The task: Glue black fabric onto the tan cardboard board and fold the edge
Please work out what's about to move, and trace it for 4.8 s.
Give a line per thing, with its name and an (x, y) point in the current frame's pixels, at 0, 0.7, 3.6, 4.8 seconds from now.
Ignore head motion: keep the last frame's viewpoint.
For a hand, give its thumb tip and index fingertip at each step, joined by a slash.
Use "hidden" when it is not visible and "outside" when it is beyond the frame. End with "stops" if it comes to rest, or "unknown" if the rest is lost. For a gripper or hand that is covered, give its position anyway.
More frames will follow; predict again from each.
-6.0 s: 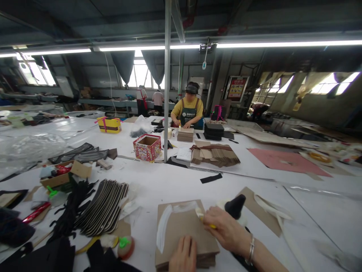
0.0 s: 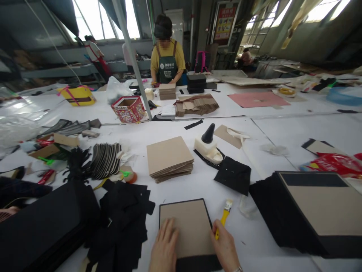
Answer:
yellow-handled glue brush: (223, 219) hidden (192, 209) (220, 223)
black fabric panel: (191, 261) (194, 258) (185, 239) (185, 239)
black fabric strip: hidden hidden (138, 224) (187, 260)
left hand: (167, 251)/(178, 230) (185, 249)/(187, 224) (135, 219)/(141, 214) unknown

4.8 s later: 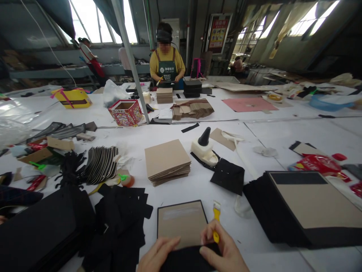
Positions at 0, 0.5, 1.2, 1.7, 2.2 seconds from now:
yellow-handled glue brush: (217, 221) (220, 217) (213, 194) stops
black fabric strip: (187, 258) (183, 244) (180, 211) stops
right hand: (202, 251)/(210, 243) (207, 234)/(211, 236) (200, 204)/(200, 208) (198, 202)/(200, 206) (198, 202)/(199, 205)

